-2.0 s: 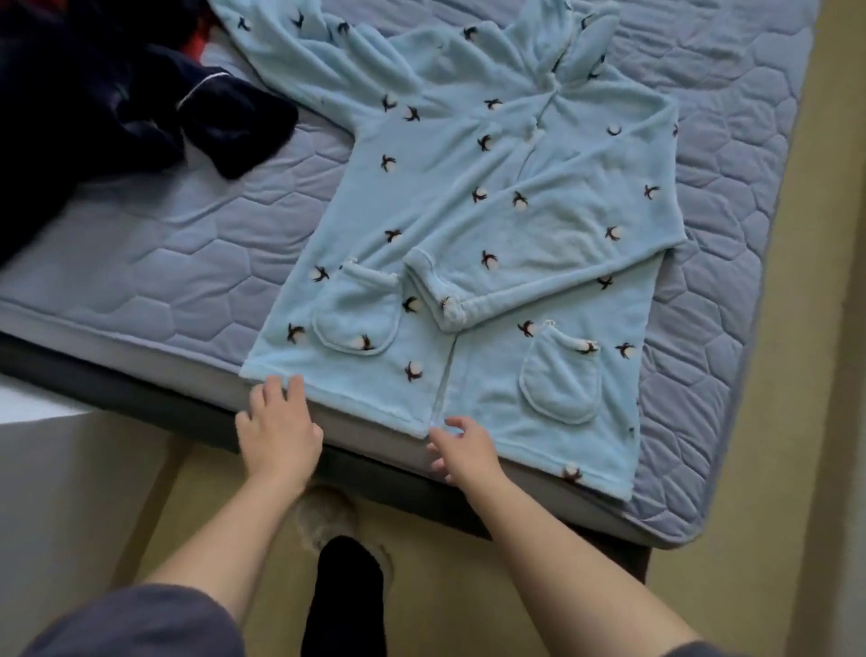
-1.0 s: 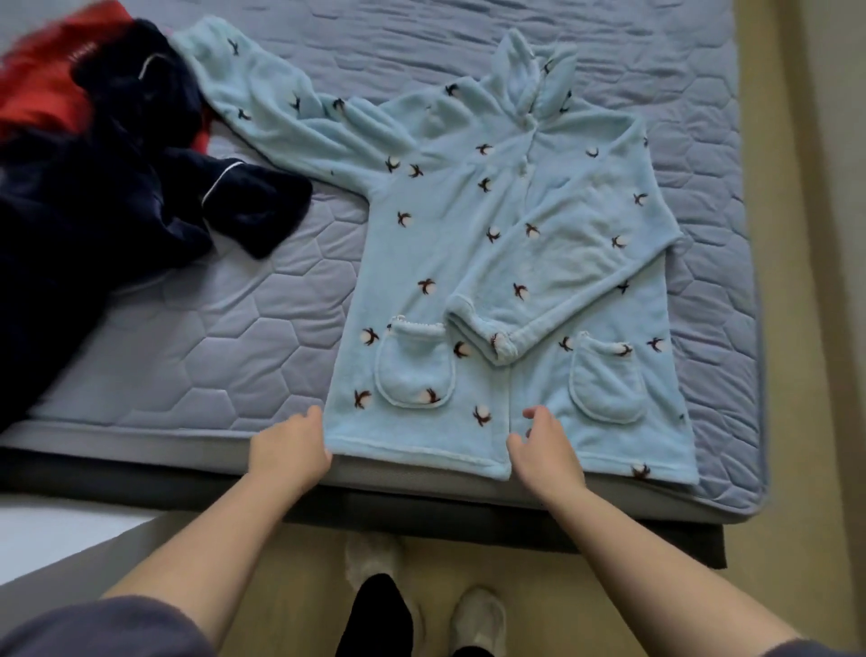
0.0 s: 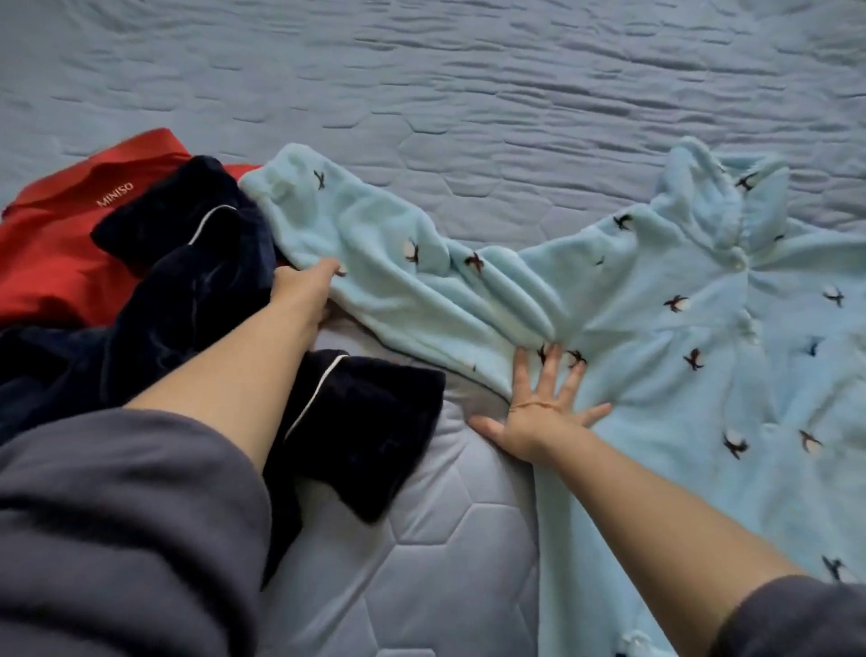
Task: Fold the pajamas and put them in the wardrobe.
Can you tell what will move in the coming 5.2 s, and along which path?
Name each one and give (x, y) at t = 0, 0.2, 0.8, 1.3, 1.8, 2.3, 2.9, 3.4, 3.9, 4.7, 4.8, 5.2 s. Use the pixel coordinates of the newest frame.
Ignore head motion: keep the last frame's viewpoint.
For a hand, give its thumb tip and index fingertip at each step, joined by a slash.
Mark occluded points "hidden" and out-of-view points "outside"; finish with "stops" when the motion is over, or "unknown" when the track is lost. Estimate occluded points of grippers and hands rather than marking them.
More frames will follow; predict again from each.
light blue fleece pajama top: (737, 461) (740, 441) (761, 454) (713, 405) (644, 384) outside outside (809, 506) (738, 432) (729, 426) (734, 429) (789, 486)
left hand: (344, 259)/(322, 263) (341, 213)/(326, 213) (107, 245)/(110, 242) (101, 252)/(81, 270) (118, 261)/(121, 285) (385, 206)/(366, 156) (699, 485)/(713, 496) (603, 377)/(628, 374) (562, 376)/(570, 353) (541, 360)/(561, 338) (544, 358)/(563, 340) (663, 476)/(674, 489)
right hand: (465, 415)/(522, 345) (466, 414)/(521, 346) (493, 323)/(531, 335) (450, 331)/(473, 284) (426, 302)/(455, 248) (520, 185)/(428, 247) outside (758, 395)/(746, 354) (559, 263)/(580, 262) (641, 285)/(635, 302) (674, 328)/(665, 338) outside

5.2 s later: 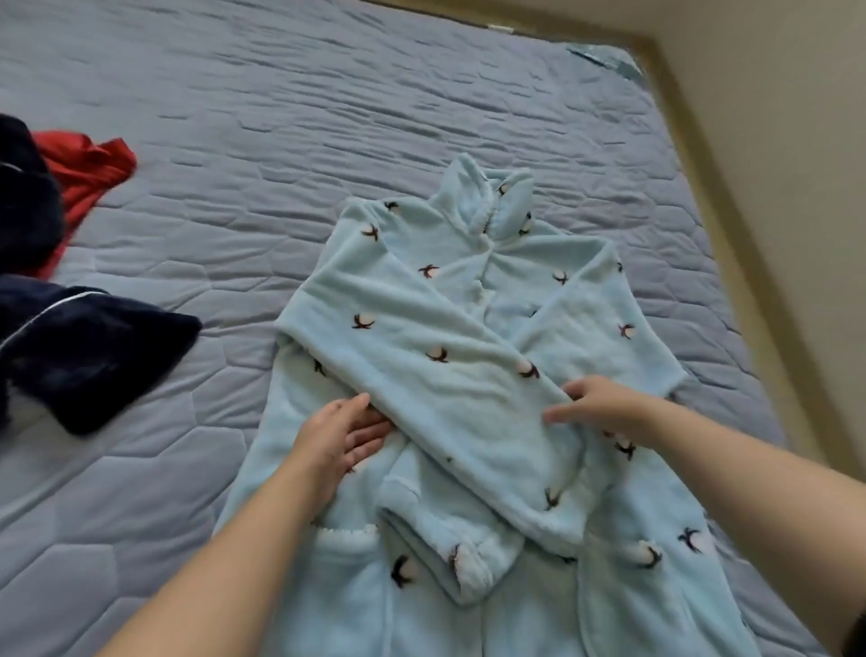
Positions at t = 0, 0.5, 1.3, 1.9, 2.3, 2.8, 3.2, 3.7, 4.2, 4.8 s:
light blue fleece pajama top: (474, 406) (457, 410) (452, 401) (480, 428) (484, 442) (480, 443) (492, 483) outside (538, 449) (486, 397)
left hand: (367, 396)/(373, 405) (354, 314)/(351, 269) (370, 371)/(354, 343) (367, 587)/(362, 519) outside outside outside unknown
right hand: (539, 413)/(545, 416) (495, 346)/(505, 307) (421, 345)/(440, 312) (573, 535)/(578, 483) outside outside outside outside outside (628, 533)/(605, 447)

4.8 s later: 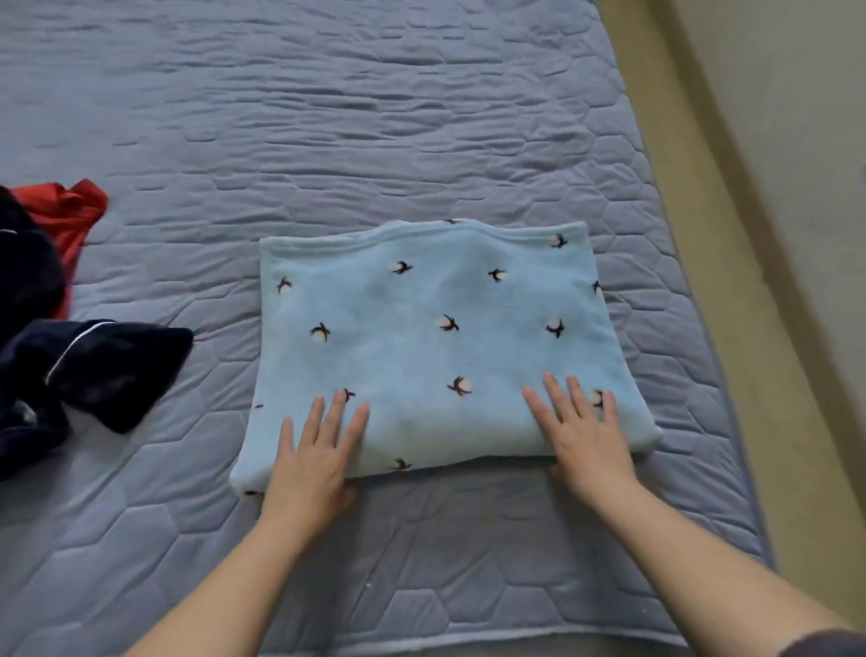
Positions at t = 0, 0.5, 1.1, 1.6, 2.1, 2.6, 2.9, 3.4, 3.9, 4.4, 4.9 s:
light blue fleece pajama top: (440, 352) (458, 479) (460, 528) (452, 527) (452, 529) (457, 520) (464, 524) (468, 523) (461, 503) (342, 194) (455, 483)
left hand: (330, 523)/(348, 424) (328, 636)/(339, 573) (468, 485)/(452, 426) (402, 459)/(381, 415) (311, 520)/(273, 478) (407, 471)/(373, 435) (417, 643)/(393, 590) (425, 653)/(428, 650) outside/(395, 644) outside/(58, 234) (347, 551)/(334, 556)
right hand: (550, 444)/(528, 381) (598, 620)/(582, 592) (490, 487)/(485, 431) (526, 470)/(537, 425) (629, 484)/(645, 453) (572, 436)/(589, 406) (502, 434)/(498, 376) (416, 413)/(431, 374) (425, 380)/(441, 363) outside/(568, 66) (612, 582)/(600, 542)

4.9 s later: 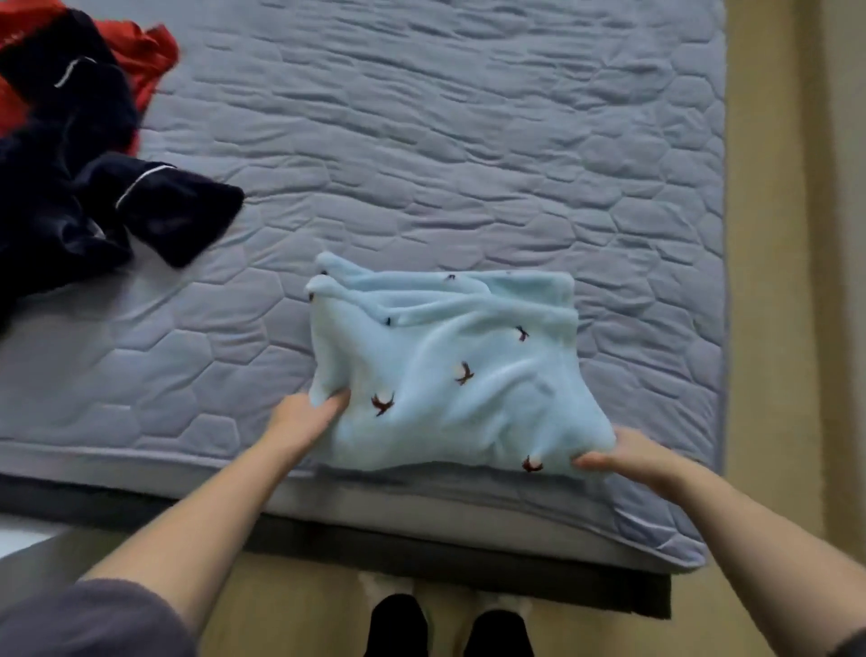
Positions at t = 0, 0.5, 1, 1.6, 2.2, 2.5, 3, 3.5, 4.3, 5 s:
light blue fleece pajama top: (453, 373) (448, 365) (443, 344) (452, 345) (459, 347) (449, 342) (442, 350) (452, 361) hidden hidden
left hand: (354, 388)/(340, 400) (343, 305)/(342, 301) (333, 283)/(314, 289) (396, 325)/(388, 283) (387, 304)/(370, 271) (386, 260)/(366, 238) (374, 309)/(349, 269) (353, 348)/(363, 355) unknown
right hand: (571, 469)/(569, 443) (540, 355)/(551, 345) (546, 326)/(575, 294) (432, 325)/(434, 289) (537, 301)/(556, 272) (528, 300)/(539, 260) (502, 338)/(518, 306) (572, 376)/(554, 381) unknown

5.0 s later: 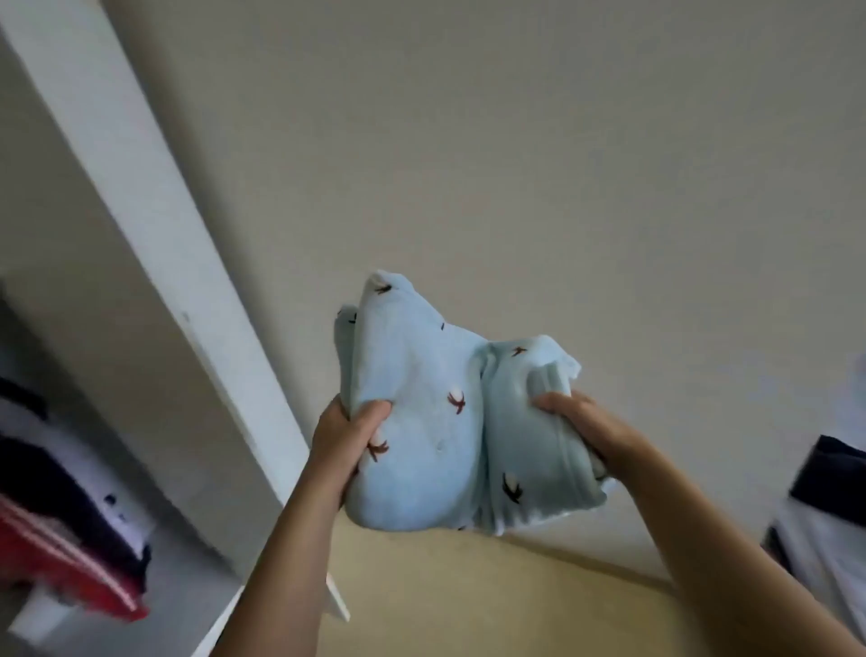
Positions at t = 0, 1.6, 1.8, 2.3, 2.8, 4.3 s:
light blue fleece pajama top: (453, 420) outside outside outside outside outside
left hand: (391, 405)/(385, 407) outside outside outside outside outside
right hand: (529, 395)/(524, 397) outside outside outside outside outside

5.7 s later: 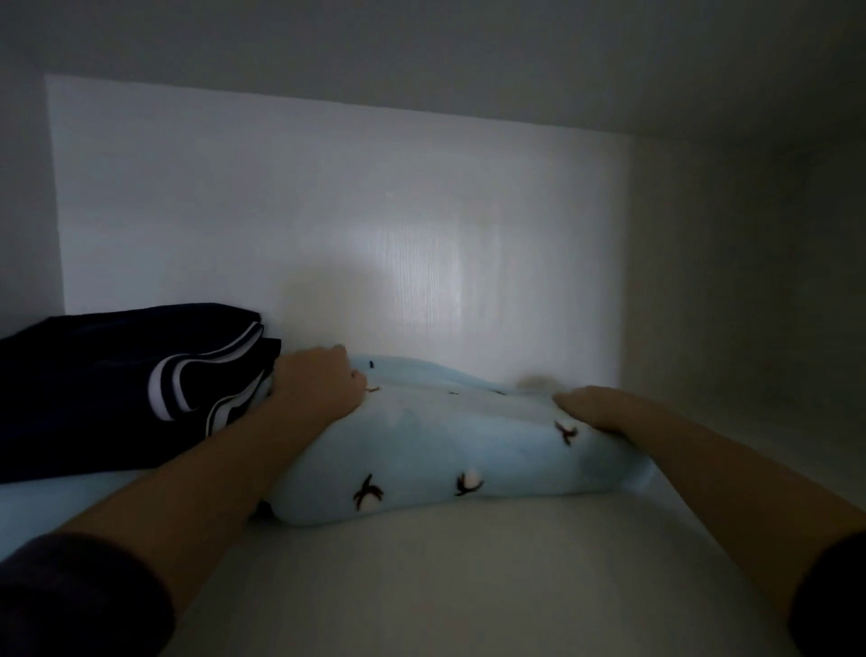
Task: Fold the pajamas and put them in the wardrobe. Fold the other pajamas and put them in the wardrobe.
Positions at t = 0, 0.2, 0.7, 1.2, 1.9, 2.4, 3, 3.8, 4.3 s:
left hand: (359, 367)/(338, 364) (380, 380)/(380, 366) unknown
right hand: (554, 394)/(569, 394) (584, 384)/(586, 363) unknown

